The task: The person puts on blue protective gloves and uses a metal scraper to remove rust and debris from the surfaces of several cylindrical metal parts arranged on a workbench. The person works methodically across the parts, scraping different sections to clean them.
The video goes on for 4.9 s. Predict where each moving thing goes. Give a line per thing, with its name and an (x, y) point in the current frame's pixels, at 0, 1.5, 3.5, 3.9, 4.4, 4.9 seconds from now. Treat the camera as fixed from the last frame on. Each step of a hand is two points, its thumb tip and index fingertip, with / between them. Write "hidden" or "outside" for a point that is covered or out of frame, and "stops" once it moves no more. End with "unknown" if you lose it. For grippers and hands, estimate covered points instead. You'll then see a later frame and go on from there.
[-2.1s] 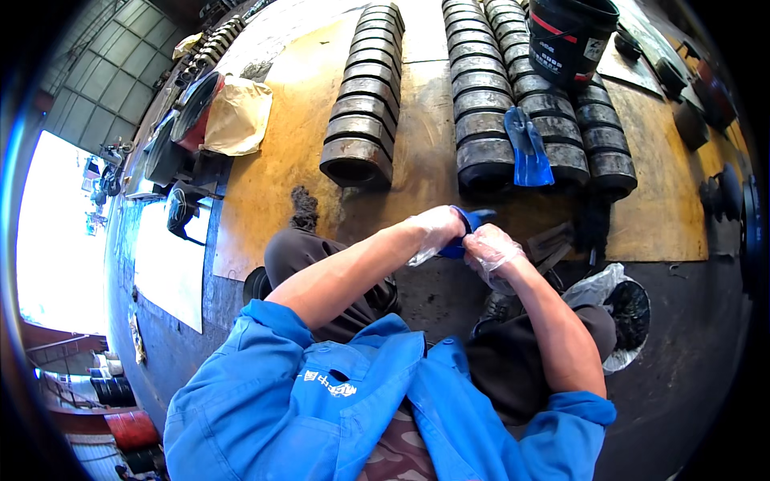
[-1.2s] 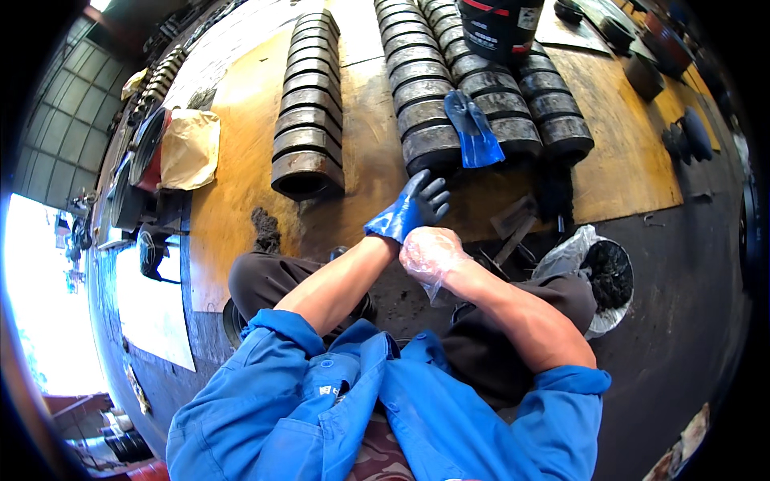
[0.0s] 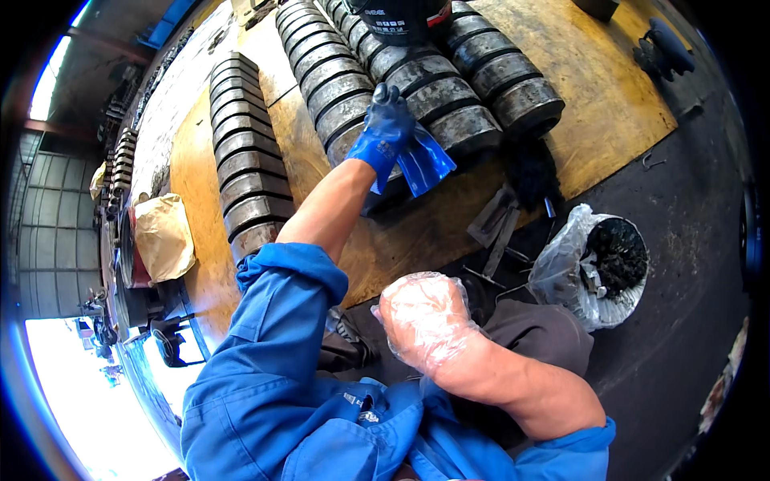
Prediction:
left hand: (405, 122)/(404, 109) (307, 247)/(310, 234) (299, 240)/(293, 234) (299, 238)/(295, 227) (292, 238)/(282, 232) (302, 263)/(295, 254)
right hand: (399, 316)/(399, 314) (388, 192)/(383, 167) (390, 232)/(359, 226) (371, 239)/(351, 224) (378, 219)/(362, 209) (339, 256)/(320, 241)

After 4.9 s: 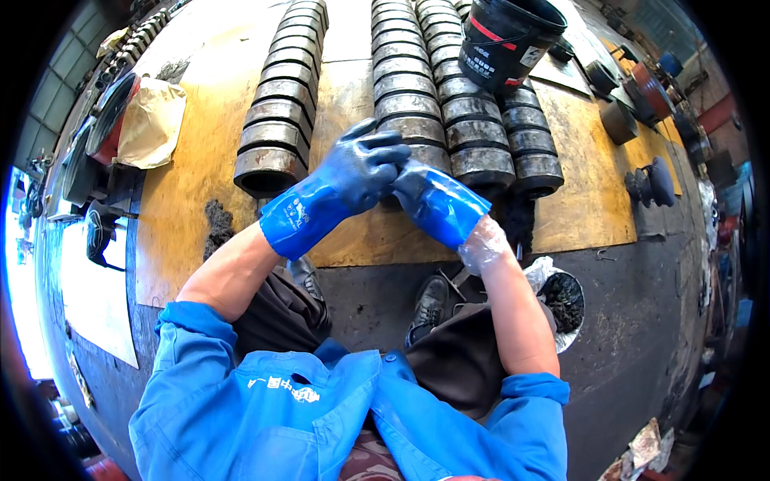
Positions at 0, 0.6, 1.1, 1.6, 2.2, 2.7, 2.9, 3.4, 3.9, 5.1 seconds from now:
flat metal scraper with bolt T-handle: (462, 275) (462, 275) (462, 275) (462, 275) (462, 275) (462, 275) (462, 275) (462, 275) (480, 264) (456, 124)
left hand: (382, 186)/(392, 174) (402, 150)/(404, 103) (398, 114)/(417, 109) (420, 114)/(451, 124) (357, 94)/(368, 87) (269, 92)/(292, 89) (272, 87)/(295, 86) (297, 97)/(318, 95) (292, 103)/(313, 101) (416, 154)/(452, 144)
right hand: (413, 197)/(397, 179) (413, 139)/(399, 114) (420, 116)/(388, 110) (442, 138)/(403, 114) (594, 134)/(599, 174) (467, 311)/(475, 317) (462, 303)/(466, 303) (456, 290)/(459, 289) (457, 295)/(459, 292) (545, 204)/(523, 208)

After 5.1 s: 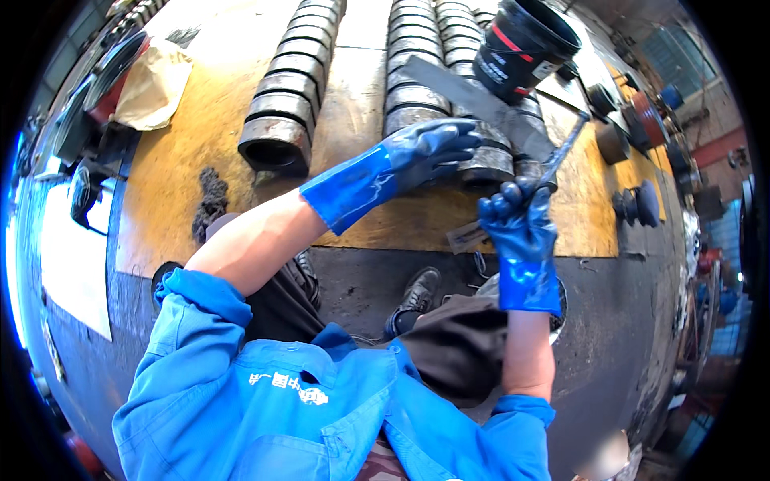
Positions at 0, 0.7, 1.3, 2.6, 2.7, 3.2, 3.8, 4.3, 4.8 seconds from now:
flat metal scraper with bolt T-handle: (484, 107) (422, 156) (492, 171) (456, 149) (461, 153) (471, 157) (475, 193) (481, 161) (478, 157)
left hand: (437, 131)/(464, 130) (427, 137)/(446, 153) (368, 85)/(383, 86) (321, 50)/(339, 57) (312, 49)/(330, 56) (349, 76)/(356, 76) (407, 164)/(410, 131) (404, 161)/(408, 130) (398, 157)/(399, 132)
right hand: (547, 190)/(528, 191) (474, 179)/(442, 175) (491, 184)/(488, 163) (475, 159)/(465, 153) (486, 165)/(477, 158) (487, 168)/(482, 169) (479, 212)/(473, 207) (495, 193)/(482, 170) (481, 185)/(476, 170)

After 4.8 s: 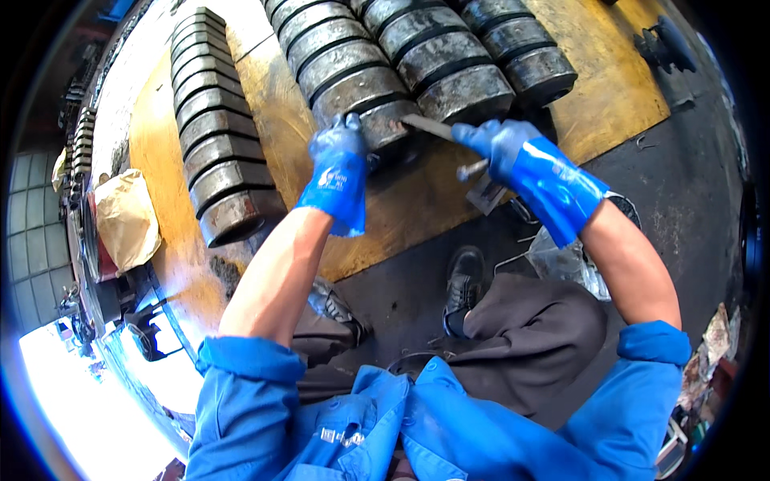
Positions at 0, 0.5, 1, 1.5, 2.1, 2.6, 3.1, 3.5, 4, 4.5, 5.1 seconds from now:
flat metal scraper with bolt T-handle: (446, 132) (446, 131) (440, 127) (439, 127) (431, 124) (437, 135) (459, 122) (443, 130) (460, 178) (488, 126) (471, 130)
left hand: (364, 154)/(347, 123) (365, 151)/(348, 116) (368, 148)/(349, 114) (370, 148)/(353, 115) (375, 155)/(354, 120) (367, 151)/(352, 117) (385, 138)/(370, 111) (362, 140)/(352, 122) (368, 152)/(351, 119) (372, 157)/(352, 117) (372, 157)/(350, 121)
right hand: (478, 156)/(461, 133) (478, 150)/(452, 131) (479, 142)/(452, 125) (484, 144)/(457, 128) (459, 136)/(433, 124) (464, 135)/(439, 125) (480, 128)/(464, 127) (481, 140)/(452, 126) (474, 189)/(464, 189) (525, 145)/(496, 119) (506, 130)/(484, 122)

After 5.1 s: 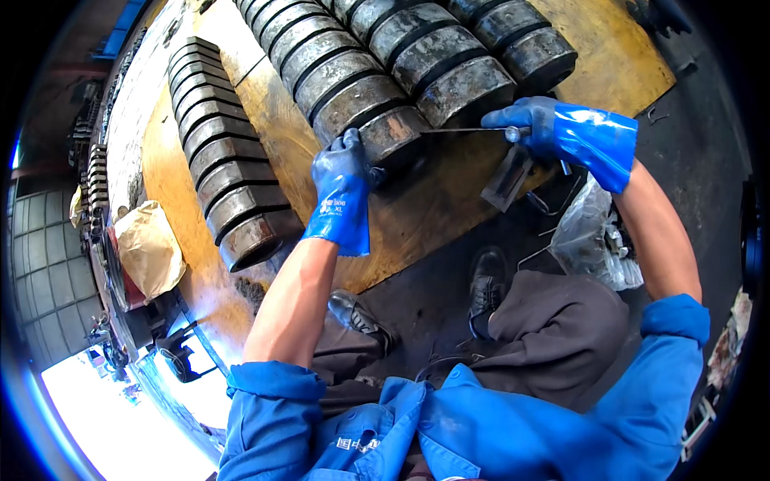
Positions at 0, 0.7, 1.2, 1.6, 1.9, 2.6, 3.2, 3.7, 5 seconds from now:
flat metal scraper with bolt T-handle: (469, 130) (451, 114) (461, 129) (450, 120) (465, 130) (445, 130) (430, 126) (414, 140) (412, 138)
left hand: (376, 171)/(350, 138) (376, 172)/(349, 136) (378, 167)/(349, 136) (376, 156)/(353, 135) (368, 161)/(354, 138) (374, 167)/(351, 131) (373, 167)/(351, 133) (368, 158)/(350, 133) (363, 151)/(357, 134)
right hand: (505, 125)/(482, 120) (490, 128)/(468, 115) (493, 139)/(474, 127) (496, 133)/(483, 128) (495, 137)/(485, 132) (453, 127)/(481, 134) (466, 125)/(458, 121) (455, 146)/(434, 139) (450, 140)/(431, 137)

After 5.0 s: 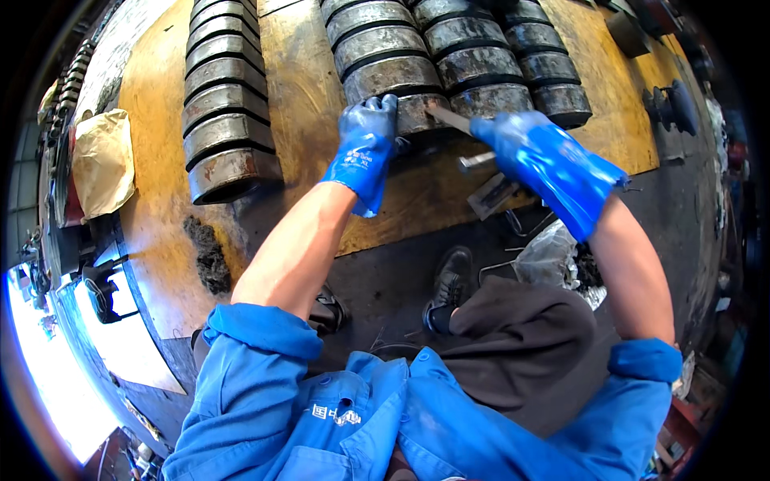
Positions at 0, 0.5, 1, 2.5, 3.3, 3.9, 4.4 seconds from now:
flat metal scraper with bolt T-handle: (464, 125) (465, 130) (468, 128) (475, 129) (473, 144) (461, 145) (456, 121)
left hand: (392, 119)/(391, 102) (395, 128)/(388, 102) (397, 137)/(390, 100) (397, 142)/(389, 99) (394, 140)/(387, 99) (437, 143)/(428, 97) (499, 137)/(496, 120)
right hand: (500, 140)/(479, 131) (499, 139)/(476, 128) (506, 141)/(494, 139) (509, 142)/(494, 139) (514, 162)/(491, 147) (497, 158)/(473, 141) (500, 154)/(488, 140)

